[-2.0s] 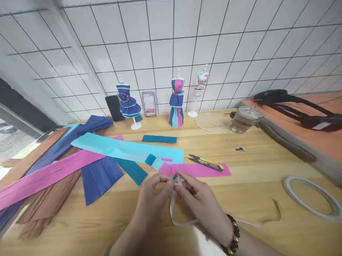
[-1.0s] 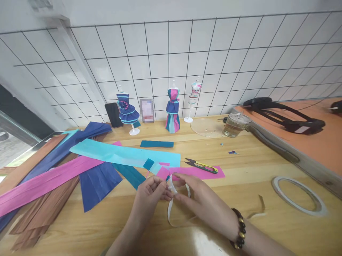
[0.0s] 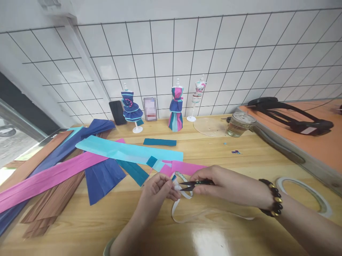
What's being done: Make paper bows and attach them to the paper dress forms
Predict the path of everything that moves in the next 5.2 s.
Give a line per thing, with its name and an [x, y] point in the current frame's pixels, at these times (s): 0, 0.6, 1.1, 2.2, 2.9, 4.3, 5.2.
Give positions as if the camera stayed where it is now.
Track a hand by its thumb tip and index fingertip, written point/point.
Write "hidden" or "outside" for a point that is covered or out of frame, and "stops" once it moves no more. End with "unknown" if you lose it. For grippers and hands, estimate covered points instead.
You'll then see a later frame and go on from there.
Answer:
small pleated pink and teal paper bow: [174, 178] [179, 187] [183, 194] [183, 194] [184, 193] [187, 192] [179, 183]
yellow and black thread snips: [197, 185] [191, 186] [192, 191] hidden [203, 222] [263, 221] [218, 159]
thin tape roll with loose white strip: [183, 186] [186, 195] [188, 202] [190, 200] [190, 207] [240, 223] [211, 166]
left hand: [173, 180]/[171, 185] [178, 186]/[175, 193] [182, 193]/[180, 199] [181, 193]/[180, 201] [181, 193]/[179, 198] [186, 191]/[182, 197] [178, 183]/[176, 191]
right hand: [196, 189]/[192, 191] [191, 192]/[190, 198] [192, 194]/[196, 203] unknown

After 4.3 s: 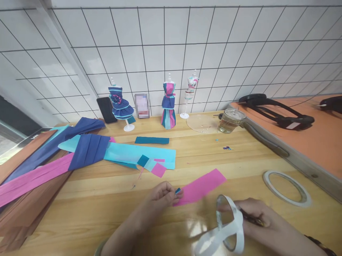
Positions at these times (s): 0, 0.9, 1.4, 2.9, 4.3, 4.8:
small pleated pink and teal paper bow: [178, 191] [170, 183] [171, 184] [173, 185] [174, 188] [173, 194]
yellow and black thread snips: [251, 218] [210, 156] [212, 148] [214, 152] stops
thin tape roll with loose white strip: [229, 222] [202, 163] [205, 154] stops
left hand: [176, 191]/[173, 197] [169, 183]/[167, 191] [170, 183]/[167, 193] [171, 182]/[175, 195] [174, 189]/[171, 199] [170, 188]/[172, 201]
right hand: [230, 221]/[224, 226] [207, 159]/[205, 157] [210, 152]/[208, 149] [173, 181]/[172, 188] [174, 191]/[169, 175] [176, 194]/[168, 178]

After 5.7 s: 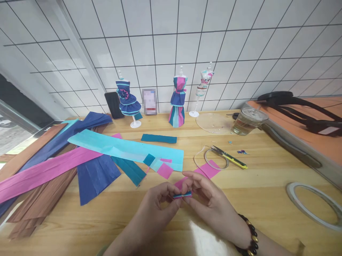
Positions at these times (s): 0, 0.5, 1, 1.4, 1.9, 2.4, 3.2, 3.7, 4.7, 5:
left hand: [184, 199]/[184, 199] [180, 196]/[179, 189] [178, 198]/[179, 201] [179, 199]/[180, 199] [175, 195]/[176, 200] [179, 196]/[180, 203] [179, 195]/[178, 199] [180, 196]/[180, 198] [177, 191]/[174, 183] [175, 189]/[174, 183]
right hand: [187, 197]/[182, 177] [185, 193]/[184, 172] [185, 195]/[182, 174] [185, 195]/[181, 174] [184, 196]/[181, 172] [185, 195]/[181, 174] [184, 194]/[181, 173] [182, 197]/[177, 191] [185, 193]/[178, 187] [186, 191]/[180, 181]

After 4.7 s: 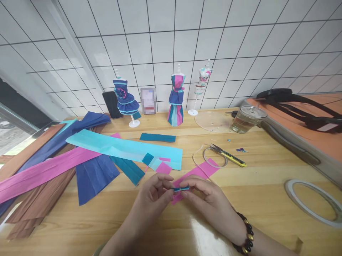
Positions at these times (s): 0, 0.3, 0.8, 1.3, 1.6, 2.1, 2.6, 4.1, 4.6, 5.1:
left hand: [175, 190]/[172, 182] [173, 188]/[172, 182] [181, 195]/[179, 198] [181, 195]/[176, 191] [184, 197]/[184, 190] [182, 198]/[182, 196] [179, 194]/[179, 194] [179, 195]/[179, 190] stops
right hand: [183, 191]/[176, 185] [184, 190]/[178, 179] [184, 188]/[176, 186] [186, 186]/[181, 180] [186, 186]/[180, 179] [188, 190]/[181, 181] [189, 191]/[182, 182] [189, 192]/[183, 185] stops

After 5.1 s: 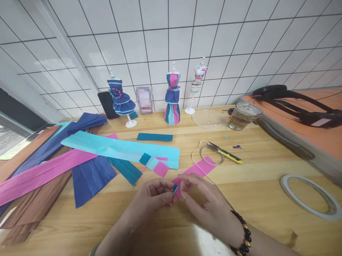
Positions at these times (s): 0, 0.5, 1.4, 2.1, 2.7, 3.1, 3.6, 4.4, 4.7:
small pleated pink and teal paper bow: [176, 189] [175, 189] [177, 191] [178, 191] [176, 191] [177, 191] [176, 191] [176, 195] [178, 200]
left hand: [175, 195]/[176, 190] [175, 193]/[176, 191] [177, 197]/[177, 193] [179, 197]/[183, 192] [177, 195]/[180, 194] [177, 192]/[178, 193] [178, 194]/[180, 194] [177, 191]/[174, 196] [181, 197]/[178, 201]
right hand: [185, 191]/[178, 185] [185, 191]/[180, 178] [185, 190]/[180, 173] [187, 190]/[180, 174] [185, 192]/[177, 177] [185, 190]/[178, 175] [181, 188]/[178, 173] [180, 187]/[175, 181] [180, 192]/[174, 182]

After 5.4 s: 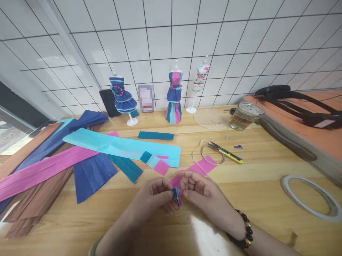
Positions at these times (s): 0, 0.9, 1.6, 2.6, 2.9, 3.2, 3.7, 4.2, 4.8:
small pleated pink and teal paper bow: [177, 195] [176, 194] [175, 196] [172, 189] [172, 189] [173, 190] [174, 193] [174, 192] [170, 187]
left hand: [176, 192]/[174, 196] [180, 195]/[177, 196] [180, 195]/[176, 195] [179, 196]/[177, 184] [176, 194]/[174, 181] [175, 192]/[171, 179] [175, 192]/[172, 179] [175, 191]/[172, 179] [170, 185]/[166, 175]
right hand: [181, 190]/[177, 176] [179, 189]/[177, 175] [179, 189]/[176, 175] [179, 187]/[177, 172] [177, 188]/[175, 173] [179, 183]/[177, 172] [177, 188]/[175, 174] [180, 184]/[178, 172] [175, 191]/[175, 175]

